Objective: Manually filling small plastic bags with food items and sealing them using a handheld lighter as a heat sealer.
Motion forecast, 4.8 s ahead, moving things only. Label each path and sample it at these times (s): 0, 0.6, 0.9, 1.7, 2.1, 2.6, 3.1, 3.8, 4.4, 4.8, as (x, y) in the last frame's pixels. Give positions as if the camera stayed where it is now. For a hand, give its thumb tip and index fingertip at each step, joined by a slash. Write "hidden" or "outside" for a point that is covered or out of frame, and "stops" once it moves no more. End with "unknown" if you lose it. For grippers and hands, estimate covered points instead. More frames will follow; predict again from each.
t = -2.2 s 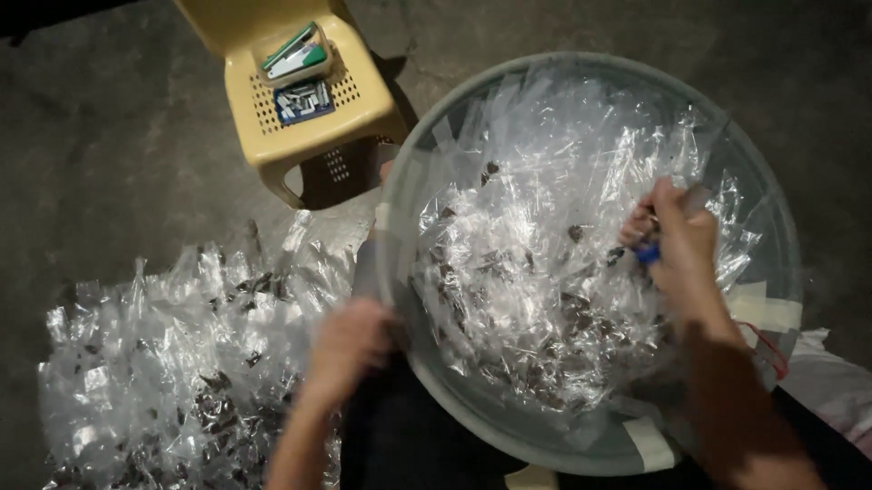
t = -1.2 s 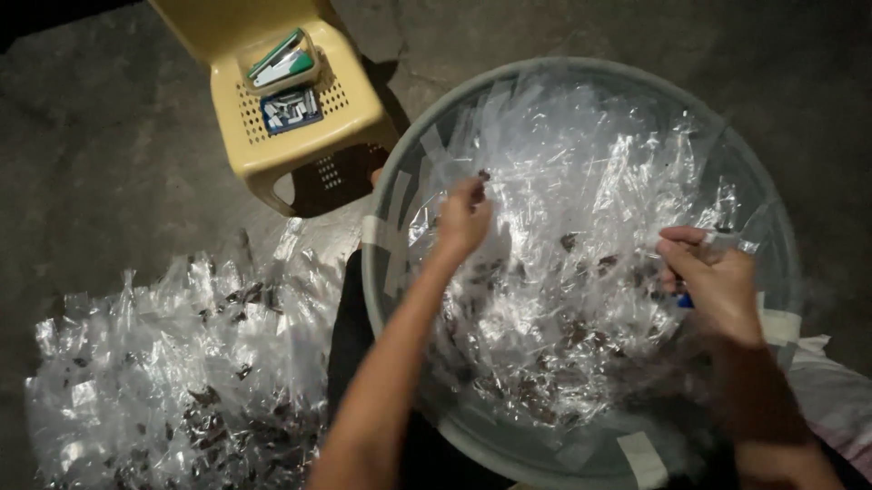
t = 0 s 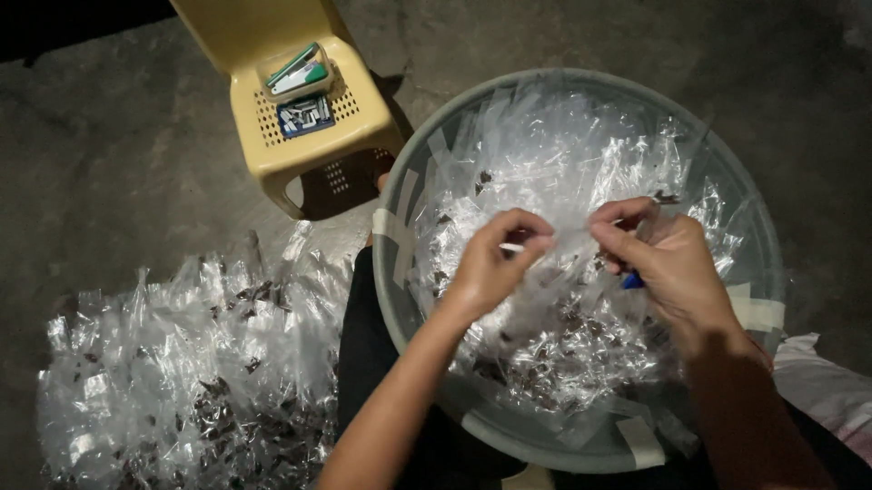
blue and silver stapler: (649, 238) (670, 240) (667, 248) (805, 274) (788, 273) (712, 238) (681, 233) (658, 233) (626, 235) (601, 238)
bunch of small clear filled bags: (556, 269) (578, 279) (581, 286) (643, 286) (657, 259) (608, 268) (572, 269) (575, 285) (562, 277) (560, 294)
left hand: (552, 248)/(548, 238) (519, 197)/(505, 156) (573, 254)/(561, 183) (544, 303)/(556, 285) (510, 215)/(506, 217) (553, 197)/(549, 174) (569, 236)/(565, 215) (549, 287)/(567, 197) (570, 264)/(592, 267) (567, 286)/(571, 319)
right hand: (602, 234)/(601, 223) (616, 245)/(618, 230) (612, 260)/(602, 217) (724, 283)/(728, 264) (711, 264)/(721, 265) (648, 256)/(646, 251) (622, 234)/(620, 225) (598, 257)/(595, 244) (596, 222)/(585, 196) (610, 185)/(584, 240)

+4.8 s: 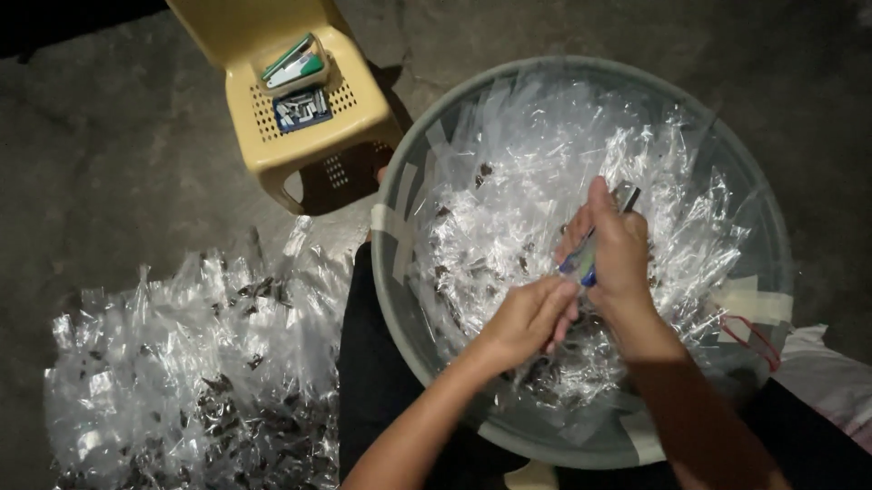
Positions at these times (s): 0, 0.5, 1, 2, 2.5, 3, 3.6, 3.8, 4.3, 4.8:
blue and silver stapler: (601, 235) (680, 231) (617, 285) (742, 256) (685, 243) (671, 238) (673, 232) (674, 242) stops
bunch of small clear filled bags: (559, 293) (284, 267) (314, 322) hidden hidden hidden hidden hidden hidden hidden
bunch of small clear filled bags: hidden hidden hidden (630, 233) (588, 268) (574, 267) (578, 263) (576, 263) (572, 264) (582, 276)
left hand: (566, 285)/(570, 318) (295, 314)/(310, 321) (329, 351)/(307, 353) (524, 194)/(525, 191) (569, 220)/(562, 200) (564, 239)/(557, 228) (556, 241)/(548, 230) (550, 235)/(538, 215) (547, 238)/(549, 223) (584, 276)/(587, 252)
right hand: (610, 181)/(583, 237) (656, 210)/(656, 216) (599, 300)/(606, 291) (678, 243)/(684, 234) (644, 225)/(638, 225) (618, 244)/(605, 186) (636, 209)/(636, 182) (633, 227)/(621, 215) (619, 240)/(620, 226) (618, 255)/(613, 249)

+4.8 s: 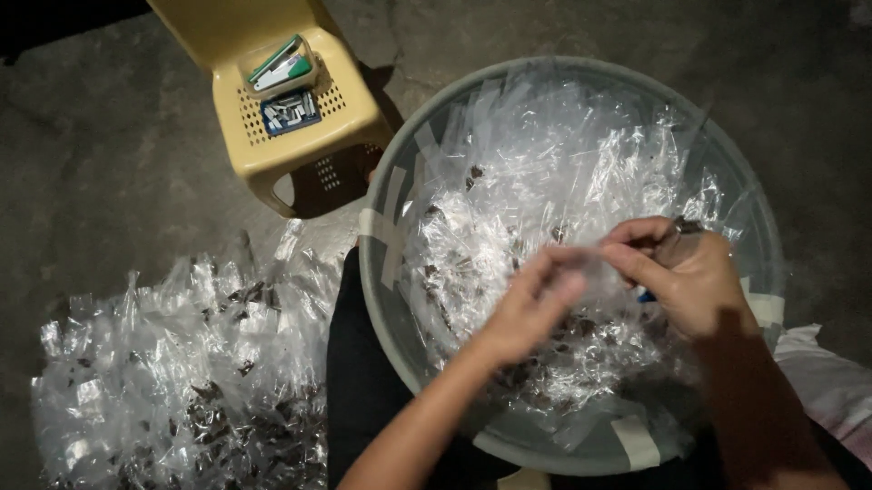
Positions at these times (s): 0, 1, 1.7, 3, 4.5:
blue and silver stapler: (672, 248) (797, 251) (660, 252) (638, 221) (685, 257)
bunch of small clear filled bags: (579, 279) (662, 272) (574, 277) (545, 308) hidden
left hand: (580, 279)/(583, 254) (550, 193)/(566, 189) (574, 271)/(572, 177) (509, 345)/(510, 366) (536, 227)/(530, 229)
right hand: (616, 258)/(611, 251) (719, 259)/(720, 248) (600, 274)/(589, 244) (641, 171)/(613, 234) (651, 270)/(650, 264)

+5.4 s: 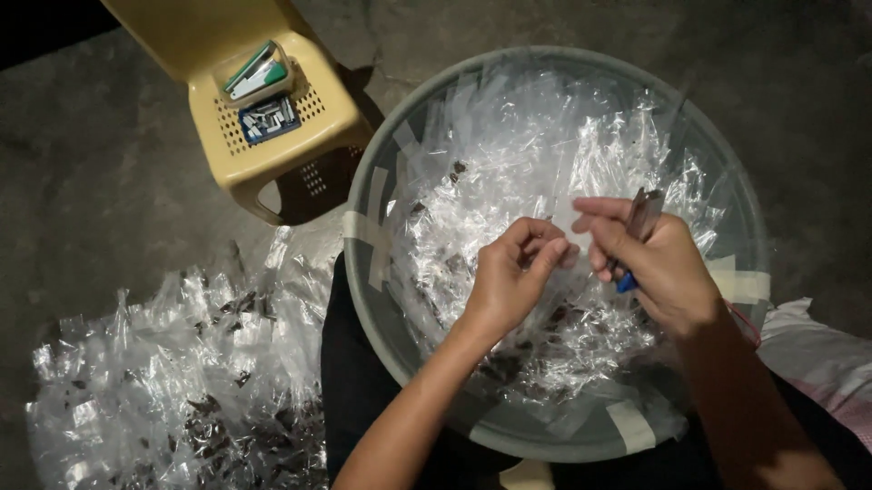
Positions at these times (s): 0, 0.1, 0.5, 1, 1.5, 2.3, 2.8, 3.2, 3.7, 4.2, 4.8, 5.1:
blue and silver stapler: (636, 237) (636, 242) (743, 240) (737, 245) (653, 234) (646, 236) (669, 210) (647, 231) (606, 225) (578, 245) (605, 210) (560, 249)
bunch of small clear filled bags: (567, 265) (564, 265) (626, 270) (628, 252) (570, 248) (561, 268) (579, 263) (531, 273) (541, 273) (513, 256) (452, 307) (257, 333)
left hand: (567, 244)/(565, 239) (569, 247)/(569, 244) (548, 312)/(551, 306) (515, 211)/(512, 206) (563, 230)/(549, 203) (528, 233)/(536, 195) (534, 284)/(564, 234) (484, 208)/(514, 223) (563, 276)/(561, 246) (509, 247)/(518, 281) (433, 328)/(442, 337) (253, 350)/(253, 367)
right hand: (596, 217)/(586, 202) (582, 237)/(582, 215) (685, 234)/(694, 226) (673, 237)/(680, 247) (603, 241)/(598, 203) (597, 247)/(591, 226) (621, 214)/(608, 198) (595, 258)/(592, 248) (557, 242)/(558, 234) (563, 203)/(533, 207) (601, 168)/(586, 203) (538, 265)/(549, 263)

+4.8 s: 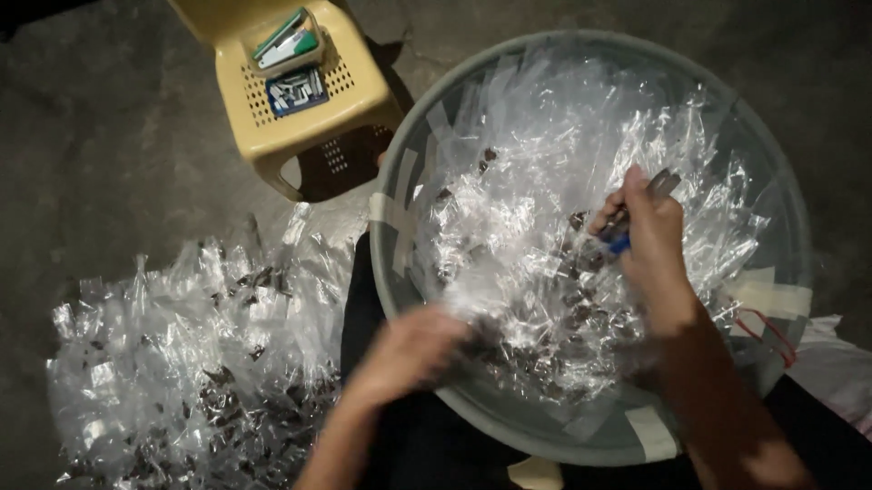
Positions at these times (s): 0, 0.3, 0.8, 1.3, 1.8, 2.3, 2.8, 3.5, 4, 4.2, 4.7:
blue and silver stapler: (640, 211) (584, 247) (676, 249) (778, 242) (778, 258) (723, 254) (671, 267) (644, 285) (701, 266) (783, 267) (799, 263)
bunch of small clear filled bags: (470, 302) (268, 309) hidden hidden hidden hidden hidden hidden hidden hidden hidden
bunch of small clear filled bags: hidden hidden (612, 264) (657, 244) (644, 250) (608, 283) (592, 287) (577, 290) (603, 288) (637, 287) (665, 275)
left hand: (450, 323)/(458, 332) (263, 327)/(262, 343) (318, 272)/(299, 254) (480, 197)/(463, 202) (571, 198)/(571, 181) (574, 247)/(584, 212) (580, 283)/(599, 268) (595, 259)/(584, 211) (625, 303)/(630, 264) (563, 324)/(576, 305) (472, 201)/(471, 197)
right hand: (640, 166)/(619, 201) (560, 262)/(572, 261) (649, 261)/(651, 247) (716, 242)/(716, 228) (704, 253)/(699, 247) (662, 260)/(650, 217) (623, 289)/(610, 220) (596, 303)/(595, 291) (647, 276)/(642, 278) (714, 262)/(724, 262) (713, 272)/(719, 266)

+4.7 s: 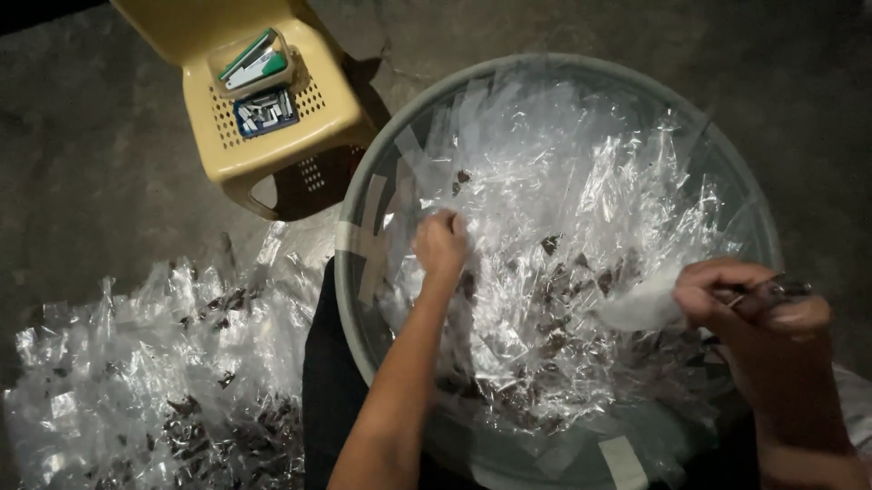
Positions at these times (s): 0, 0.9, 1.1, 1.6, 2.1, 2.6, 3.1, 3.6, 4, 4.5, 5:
blue and silver stapler: (766, 297) (645, 279) (646, 292) (797, 306) (740, 294) (688, 264) (710, 267) (634, 284) (647, 261) (566, 266) (653, 317)
bunch of small clear filled bags: (638, 305) (569, 314) (576, 323) (636, 261) (627, 305) (584, 294) (588, 299) (552, 326) (552, 295) (533, 325) (231, 309)
left hand: (454, 222)/(454, 218) (557, 305)/(549, 230) (564, 318)/(553, 233) (512, 241)/(480, 210) (509, 201)/(508, 193) (580, 281)/(580, 232) (525, 278)/(520, 222) (543, 316)/(540, 249) (545, 299)/(558, 337) (538, 326)/(542, 361) (242, 342)/(257, 346)
right hand: (684, 303)/(689, 297) (596, 295)/(584, 271) (600, 309)/(591, 310) (707, 310)/(714, 301) (669, 311)/(675, 301) (629, 271)/(617, 222) (644, 269)/(651, 268) (579, 300)/(574, 294) (605, 225)/(616, 204) (553, 220)/(546, 273) (629, 325)/(629, 326)

